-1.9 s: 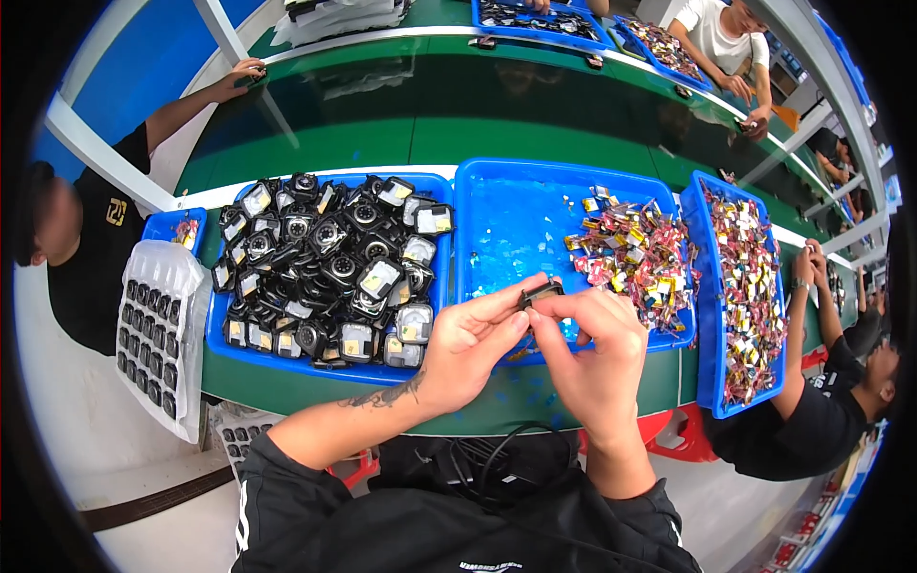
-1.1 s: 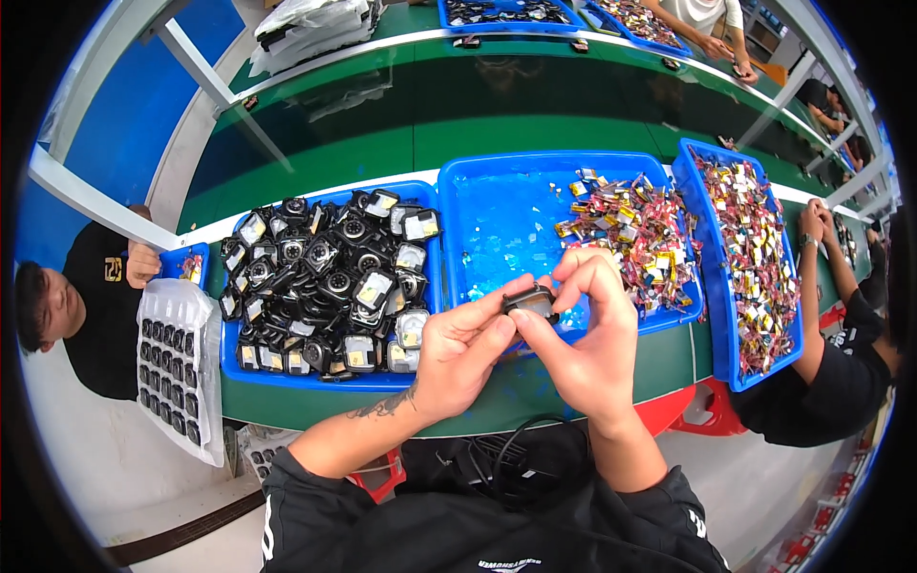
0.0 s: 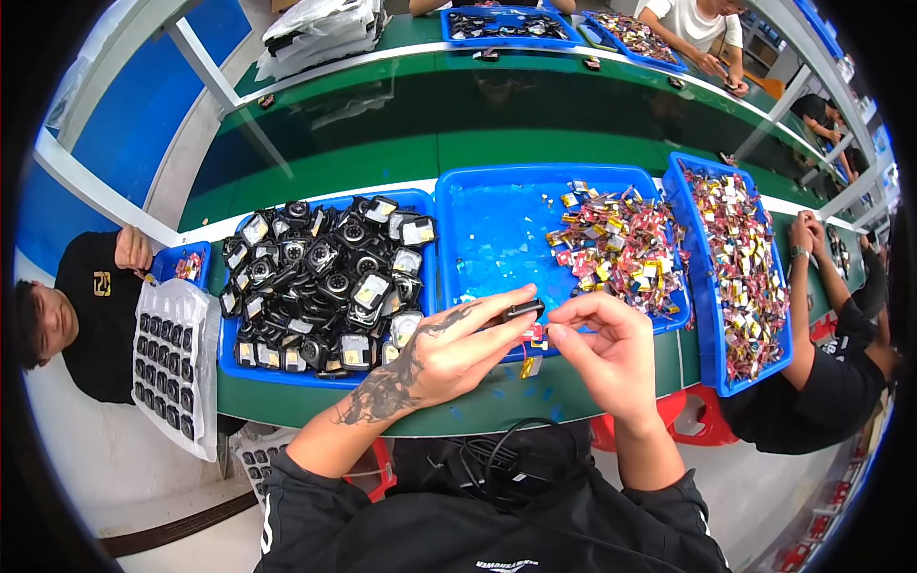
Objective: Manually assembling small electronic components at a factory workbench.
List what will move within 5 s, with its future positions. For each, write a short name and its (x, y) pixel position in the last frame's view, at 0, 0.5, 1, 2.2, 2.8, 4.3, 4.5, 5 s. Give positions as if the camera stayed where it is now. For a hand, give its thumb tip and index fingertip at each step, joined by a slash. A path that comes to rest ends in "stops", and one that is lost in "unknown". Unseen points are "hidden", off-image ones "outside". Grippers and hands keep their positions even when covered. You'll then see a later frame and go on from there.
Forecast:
black smartwatch case: (521, 311) (527, 321) (508, 298) (493, 142) (511, 134) stops
red circuit board with battery: (534, 338) (532, 316) (529, 300) (496, 136) (597, 140) stops
red circuit board with battery: hidden hidden hidden hidden hidden (526, 331) (522, 312) (516, 324)
left hand: (513, 339)/(528, 314) (525, 342)/(537, 330) (518, 328)/(518, 267) (544, 385)/(565, 410) (456, 269)/(449, 247) (522, 331)/(525, 317) (517, 321)/(517, 308) (505, 304)/(517, 283)
right hand: (551, 331)/(553, 313) (542, 338)/(555, 296) (532, 327)/(562, 275) (496, 129)/(502, 122) (470, 276)/(476, 251) (531, 316)/(543, 306) (530, 309)/(537, 306) (538, 306)/(530, 287)

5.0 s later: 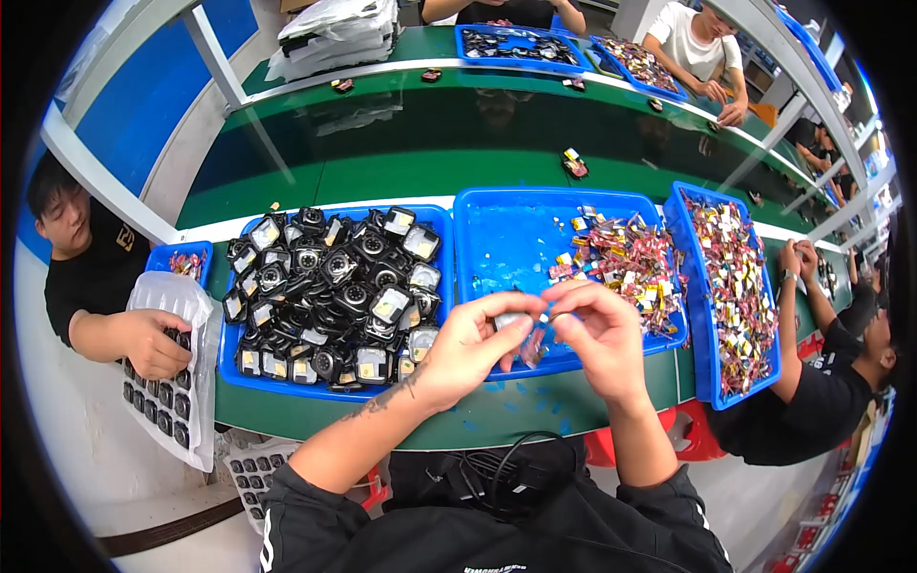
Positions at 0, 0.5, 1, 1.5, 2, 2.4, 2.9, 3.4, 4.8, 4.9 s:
black smartwatch case: (509, 321) (528, 298) (534, 307) (531, 295) (537, 313) (539, 332) (544, 320) (538, 322) (566, 173) (566, 173)
red circuit board with battery: (534, 341) (529, 339) (536, 343) (550, 326) (556, 345) (542, 348) (540, 336) (529, 326) (561, 169) (561, 169)
left hand: (525, 321)/(535, 302) (520, 324)/(529, 275) (528, 336)/(539, 286) (516, 317)/(523, 271) (530, 342)/(548, 318) (531, 357)/(544, 341) (535, 350)/(550, 321) (534, 342)/(540, 294) (480, 306)/(464, 266) (482, 295)/(502, 276)
right hand: (557, 325)/(550, 307) (539, 316)/(541, 303) (540, 323)/(543, 320) (562, 319)/(577, 309) (566, 344)/(566, 331) (561, 352)/(564, 336) (552, 339)/(571, 309) (546, 333)/(563, 296) (480, 315)/(485, 299) (504, 335)/(505, 313)

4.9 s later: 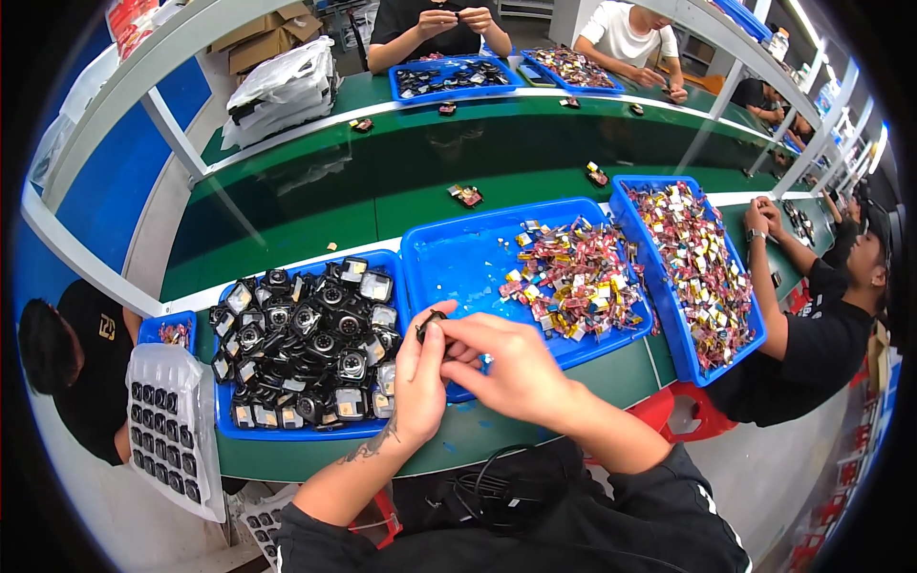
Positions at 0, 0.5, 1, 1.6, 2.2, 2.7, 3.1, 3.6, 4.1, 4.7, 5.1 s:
black smartwatch case: (430, 325) (433, 333) (446, 331) (446, 343) (454, 348) (446, 353) (448, 356) (452, 347) (445, 346) (451, 350) (453, 359)
red circuit board with battery: hidden (587, 267) (514, 332) (484, 349) (496, 342) (484, 345) (491, 347) (496, 347) (487, 341) (491, 338) (496, 354)
left hand: (430, 325)/(448, 305) (456, 330)/(449, 297) (494, 359)/(491, 324) (481, 343)/(487, 343) (491, 348)/(496, 340) (480, 338)/(491, 335) (478, 341)/(487, 326) (488, 362)/(489, 346) (482, 347)/(485, 338) (485, 351)/(487, 341) (486, 352)/(493, 346)
right hand: (456, 358)/(452, 338) (595, 267)/(593, 263) (534, 306)/(531, 306) (496, 348)/(495, 321) (518, 367)/(513, 358) (533, 358)/(527, 347) (513, 336)/(511, 323) (504, 348)/(508, 339) (507, 342)/(508, 334) (498, 337)/(505, 332) (499, 346)/(487, 326)

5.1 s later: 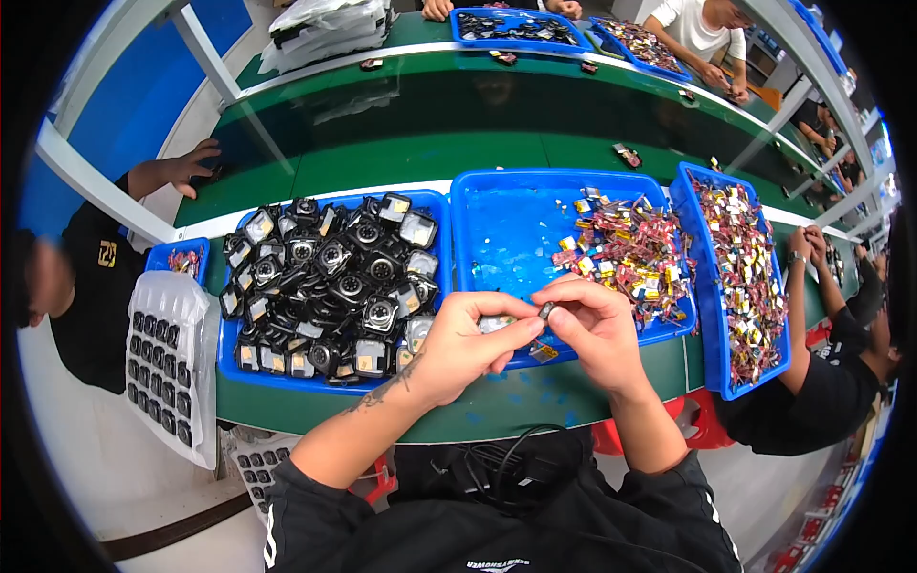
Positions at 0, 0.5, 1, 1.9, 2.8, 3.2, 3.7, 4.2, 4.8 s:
black smartwatch case: (496, 324) (532, 305) (510, 285) (541, 285) (549, 288) (545, 307) (545, 296) (548, 296) (503, 193)
red circuit board with battery: (545, 327) (549, 330) (569, 316) (536, 305) (557, 316) (559, 340) (556, 321) (558, 321) (511, 190)
left hand: (535, 323)/(541, 317) (506, 312)/(515, 285) (503, 293)/(495, 262) (527, 313)/(532, 270) (517, 304)/(522, 255) (528, 333)/(547, 313) (536, 338)/(549, 299) (532, 331)/(545, 286) (520, 314)/(472, 238)
right hand: (550, 318)/(540, 293) (534, 332)/(530, 321) (546, 326)/(544, 307) (541, 306)/(543, 296) (549, 333)/(561, 309) (565, 331)/(567, 322) (558, 325)/(574, 299) (548, 316)/(573, 290) (517, 199)/(528, 159)

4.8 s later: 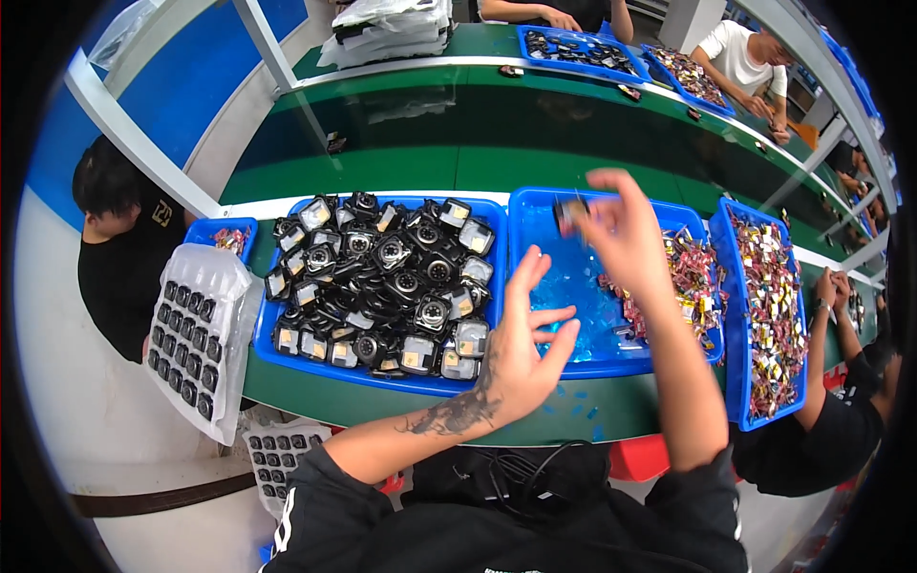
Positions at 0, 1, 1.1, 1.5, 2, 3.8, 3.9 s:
black smartwatch case: (570, 215) (644, 176) stops
red circuit board with battery: (577, 212) (650, 174) stops
black smartwatch case: hidden (505, 261) (525, 302) (548, 298) (534, 295) (532, 285) (534, 284)
red circuit board with battery: hidden hidden hidden hidden (642, 288) (561, 366) (561, 366)
left hand: (571, 332)/(537, 254) (501, 269)/(477, 224) (520, 273)/(527, 264) (546, 287)/(551, 278) (544, 290)/(543, 274) (532, 277)/(542, 259) (531, 276)/(542, 258)
right hand: (577, 221)/(591, 184) (522, 262)/(523, 250) (553, 286)/(549, 274) (640, 286)/(640, 273) (654, 291)/(652, 282) (622, 313)/(619, 295) (620, 314)/(615, 294)

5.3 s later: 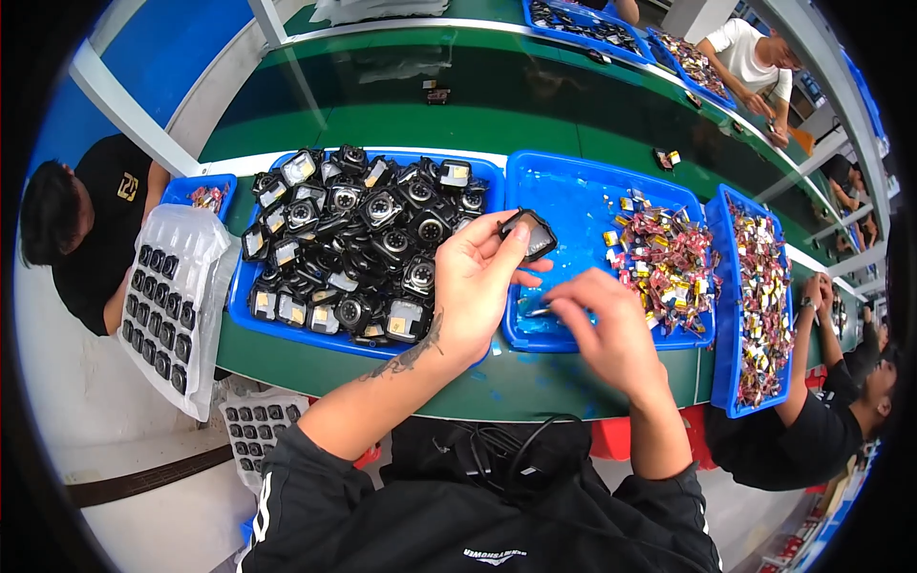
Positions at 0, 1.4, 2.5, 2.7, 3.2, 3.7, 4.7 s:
black smartwatch case: (529, 235) (585, 276) (583, 273) (581, 288) (581, 292) (586, 287) (605, 128)
red circuit board with battery: (542, 309) (575, 314) (590, 304) (589, 316) (590, 307) (579, 299) (595, 125)
left hand: (523, 228)/(533, 217) (567, 301)/(580, 263) (564, 305)/(591, 281) (569, 312)/(591, 293) (578, 317)/(586, 296) (575, 315)/(586, 274) (566, 289)/(533, 219)
right hand: (562, 311)/(559, 300) (589, 295)/(602, 292) (604, 303)/(609, 289) (607, 308)/(606, 300) (599, 316)/(618, 296) (592, 308)/(624, 278) (594, 141)/(605, 118)

